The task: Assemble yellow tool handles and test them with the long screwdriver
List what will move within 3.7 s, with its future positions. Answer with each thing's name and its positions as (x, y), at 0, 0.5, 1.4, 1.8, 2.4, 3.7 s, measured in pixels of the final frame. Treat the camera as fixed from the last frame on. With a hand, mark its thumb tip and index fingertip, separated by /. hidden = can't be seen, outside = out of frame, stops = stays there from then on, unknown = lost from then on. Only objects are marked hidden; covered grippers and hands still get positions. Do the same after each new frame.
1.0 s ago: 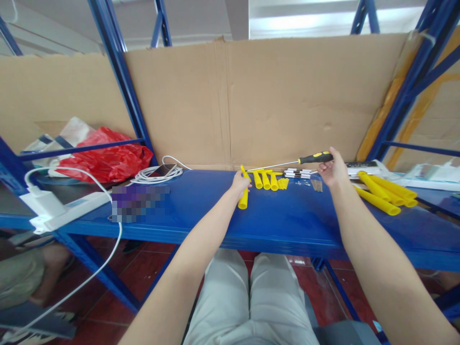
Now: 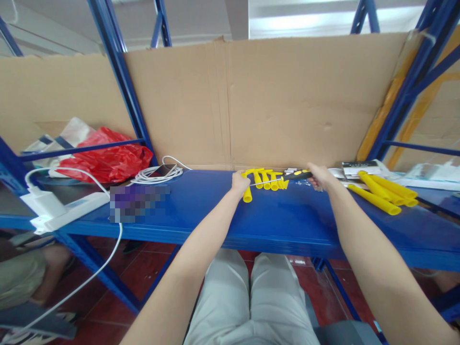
long black and yellow screwdriver: (283, 178) (275, 192) stops
yellow scraper handle: (247, 188) (251, 189) (257, 191) (261, 194) (260, 194) (251, 185)
black and white card sleeve: (305, 172) (305, 172) (305, 172) (302, 173) (303, 173) (285, 158)
left hand: (250, 181)/(245, 170) (257, 183)/(253, 171) (261, 185)/(261, 175) (266, 185)/(267, 179) (265, 185)/(266, 179) (256, 177)/(249, 168)
right hand: (302, 167)/(308, 169) (294, 192)/(301, 190) (306, 171)/(307, 167) (300, 168)/(300, 169) (301, 172)/(307, 167) (286, 159)/(292, 155)

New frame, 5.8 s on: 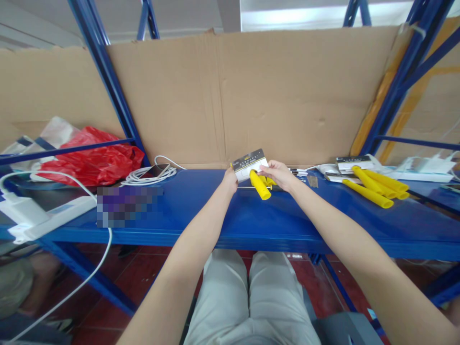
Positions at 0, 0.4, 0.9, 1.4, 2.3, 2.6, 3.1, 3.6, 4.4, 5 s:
yellow scraper handle: hidden (261, 185) (267, 185) (268, 184) (273, 189) (268, 188) (264, 187) (272, 187) (340, 177) (348, 182)
black and white card sleeve: (249, 165) (252, 162) (255, 159) (258, 157) (264, 164) (263, 163) (257, 162) (257, 163) (322, 154) (328, 164)
right hand: (255, 165)/(267, 169) (257, 161)/(270, 167) (259, 158)/(271, 166) (262, 157)/(274, 165) (273, 166)/(280, 160) (269, 166)/(276, 161) (258, 168)/(268, 161) (258, 175)/(261, 167) (324, 165)/(318, 163) unknown

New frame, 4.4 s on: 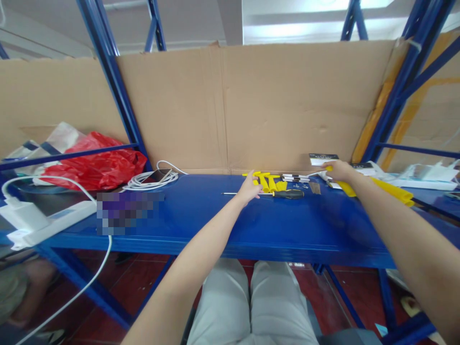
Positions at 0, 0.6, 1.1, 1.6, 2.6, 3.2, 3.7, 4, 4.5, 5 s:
yellow scraper handle: (344, 184) (352, 189) (358, 193) (359, 193) (372, 194) stops
black and white card sleeve: (324, 160) (331, 171) (336, 178) (340, 178) stops
yellow scraper handle: (257, 182) (257, 182) (257, 182) (257, 182) (257, 182) (251, 178) (282, 176) (291, 172) (278, 172) (265, 171)
left hand: (261, 188)/(254, 168) (261, 189)/(257, 169) (261, 189)/(256, 169) (261, 188)/(259, 172) (261, 194)/(258, 189) (251, 179)/(254, 178) (276, 193)/(275, 195) (272, 186)/(275, 186) (264, 185)/(268, 173) (257, 184)/(264, 172)

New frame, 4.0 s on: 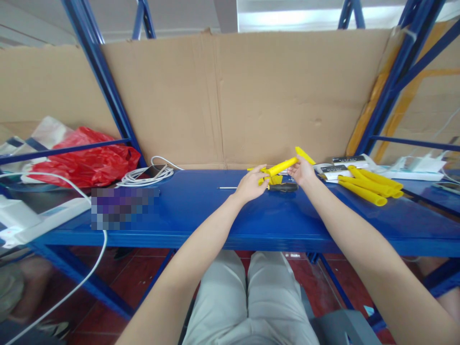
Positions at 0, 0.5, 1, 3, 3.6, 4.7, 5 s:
yellow scraper handle: (285, 166) (272, 165) (259, 165) (246, 173) (248, 170) (250, 180) (250, 180)
thin metal scraper blade: (309, 181) (309, 181) (309, 181) (301, 162) (293, 162) (269, 170) (269, 170)
left hand: (267, 180)/(270, 180) (259, 179)/(263, 167) (252, 178)/(259, 166) (250, 173)/(250, 170) (250, 173)/(250, 170) (252, 183)/(255, 177) (252, 183)/(254, 178)
right hand: (295, 154)/(293, 158) (282, 158)/(275, 160) (259, 165)/(255, 169) (302, 166)/(302, 166) (294, 165)/(298, 167) (268, 174)/(275, 176) (267, 176)/(275, 177)

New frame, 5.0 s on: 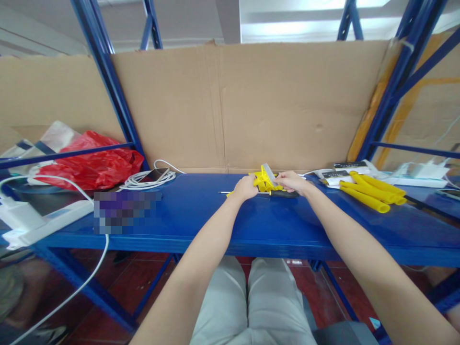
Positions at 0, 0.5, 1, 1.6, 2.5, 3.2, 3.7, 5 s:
left hand: (253, 187)/(256, 182) (254, 187)/(254, 182) (256, 185)/(266, 174) (257, 187)/(267, 176) (257, 184)/(264, 175) (257, 187)/(266, 176) (258, 187)/(267, 177) (259, 186)/(271, 177)
right hand: (269, 181)/(277, 182) (267, 181)/(277, 182) (266, 181)/(275, 181) (264, 181)/(275, 181) (290, 183)/(285, 182) (281, 193)/(273, 184) (282, 190)/(280, 192) (291, 181)/(289, 183)

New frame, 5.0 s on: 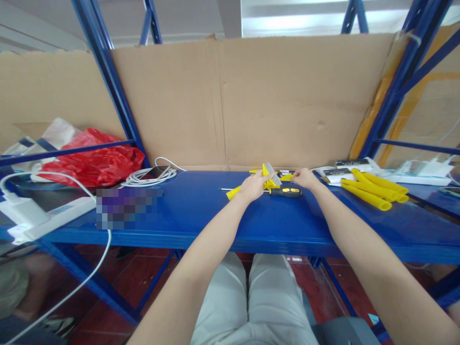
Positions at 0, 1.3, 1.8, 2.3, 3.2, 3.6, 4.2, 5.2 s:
small yellow clamp plate: (287, 177) (275, 173) (274, 175) (272, 175) (272, 178) stops
right hand: (292, 179)/(290, 181) (267, 170)/(281, 174) (265, 172)/(277, 177) unknown

